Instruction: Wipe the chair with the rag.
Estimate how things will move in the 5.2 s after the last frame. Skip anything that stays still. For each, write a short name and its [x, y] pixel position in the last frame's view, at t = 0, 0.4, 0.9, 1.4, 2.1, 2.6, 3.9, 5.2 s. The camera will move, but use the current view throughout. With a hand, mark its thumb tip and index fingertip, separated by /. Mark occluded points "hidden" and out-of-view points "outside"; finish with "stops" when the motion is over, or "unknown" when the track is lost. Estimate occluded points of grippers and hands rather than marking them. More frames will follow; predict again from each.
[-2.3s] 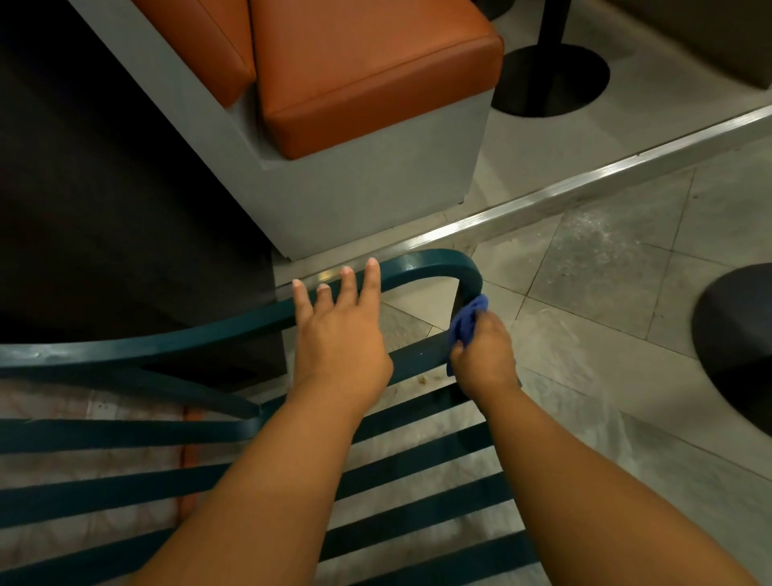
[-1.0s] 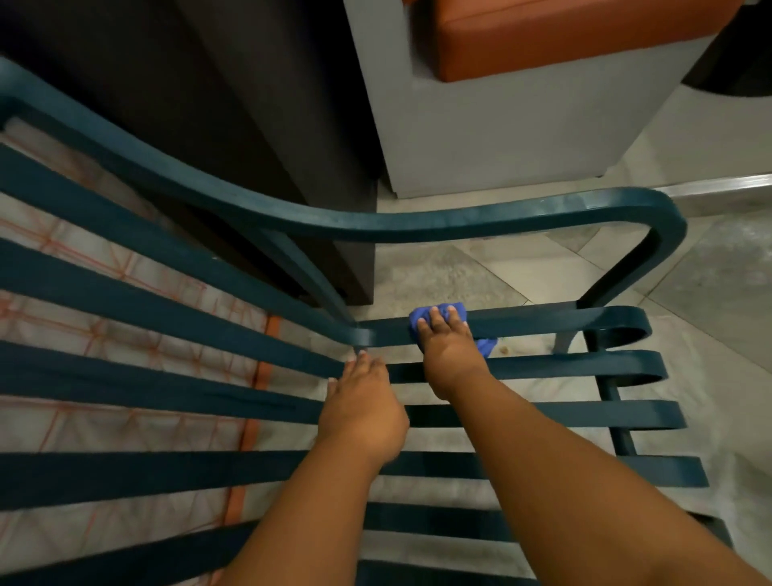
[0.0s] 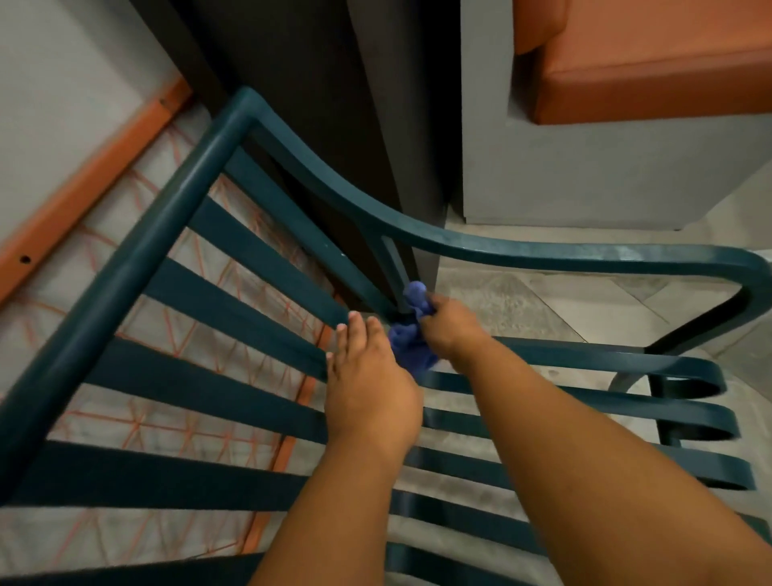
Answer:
blue cloth rag: [414, 333] [318, 237] [335, 255] [220, 200] [165, 254] [233, 384] [314, 361] [470, 452]
left hand: [388, 359]/[367, 301] [323, 320]/[296, 250] [153, 266]/[139, 194] [139, 261]/[131, 183] [6, 333]/[22, 243] [27, 369]/[67, 282] [139, 339]/[106, 249] [248, 423]/[262, 373]
right hand: [418, 315]/[416, 311] [316, 252]/[315, 218] [331, 288]/[332, 244] [227, 277]/[202, 200] [171, 324]/[157, 232] [201, 442]/[212, 359] [300, 387]/[316, 347] [451, 499]/[452, 432]

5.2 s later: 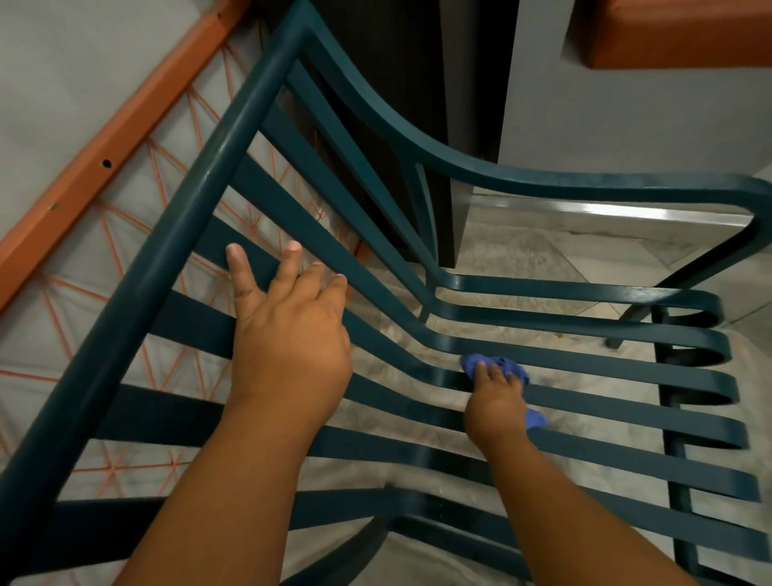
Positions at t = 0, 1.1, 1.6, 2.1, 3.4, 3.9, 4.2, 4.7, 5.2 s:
blue cloth rag: [498, 375] [215, 484] [323, 496] [279, 498] outside outside [485, 573] outside outside
left hand: [329, 308]/[336, 272] [153, 369]/[173, 292] [195, 435]/[215, 354] [182, 471]/[226, 383] [312, 475]/[322, 407] [292, 487]/[310, 420] [220, 507]/[249, 430] [45, 533]/[95, 424] [22, 559]/[71, 441]
right hand: [478, 412]/[482, 358] [224, 570]/[143, 517] [352, 520]/[309, 492] [296, 549]/[235, 557] [626, 569]/[638, 580] outside [484, 548]/[447, 553] outside outside

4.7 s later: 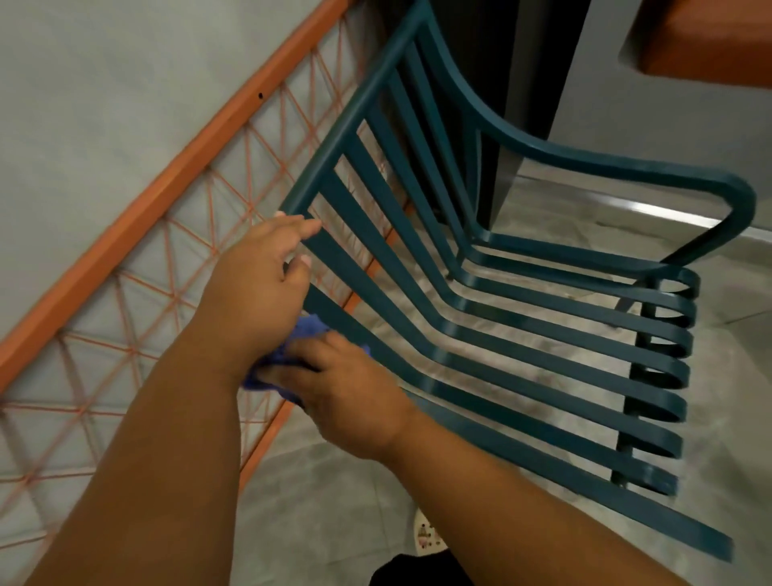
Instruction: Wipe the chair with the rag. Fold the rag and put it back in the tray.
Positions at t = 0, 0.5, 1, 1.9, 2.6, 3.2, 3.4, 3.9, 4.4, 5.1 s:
blue cloth rag: [293, 346] [305, 359] [514, 449] outside [707, 523] outside outside hidden hidden hidden
left hand: [298, 249]/[318, 211] [289, 257]/[305, 218] [401, 319]/[415, 277] [552, 466]/[551, 452] [655, 440]/[663, 430] outside outside unknown
right hand: [300, 385]/[268, 366] [320, 397]/[287, 372] [499, 469]/[463, 435] outside/[761, 534] [702, 510]/[692, 505] outside outside unknown

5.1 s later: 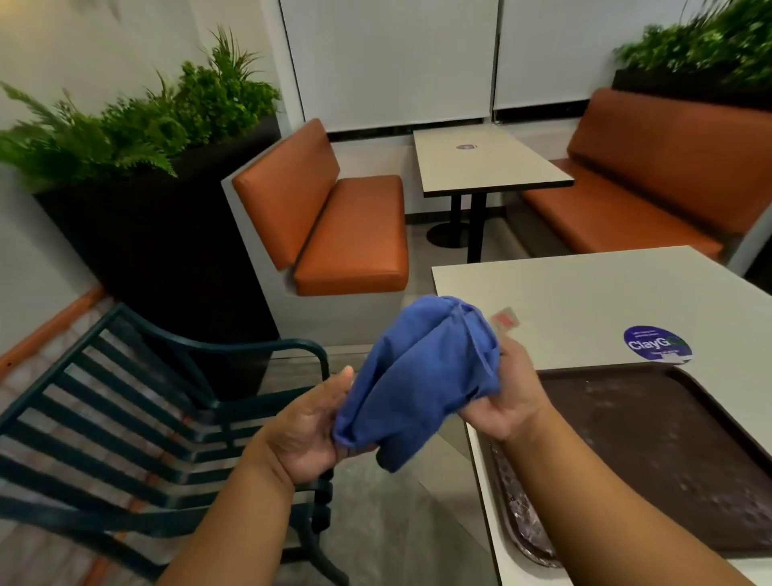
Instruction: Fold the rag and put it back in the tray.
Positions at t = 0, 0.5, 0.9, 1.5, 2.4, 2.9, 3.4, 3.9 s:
blue cloth rag: [419, 375] [499, 376] [548, 403] [565, 366] [601, 488] [576, 481] [576, 471] [590, 474]
left hand: [366, 373]/[396, 388] [446, 354]/[456, 347] [559, 344]/[545, 327] [538, 268]/[538, 264] [564, 471]/[566, 469] [525, 435]/[505, 403] [569, 538]/[545, 522] [565, 516]/[551, 515]
right hand: [452, 315]/[420, 314] [521, 325]/[528, 326] [549, 321]/[552, 307] [605, 272]/[603, 279] [614, 467]/[620, 464] [579, 409]/[584, 391] [666, 527]/[638, 505] [679, 497]/[675, 500]

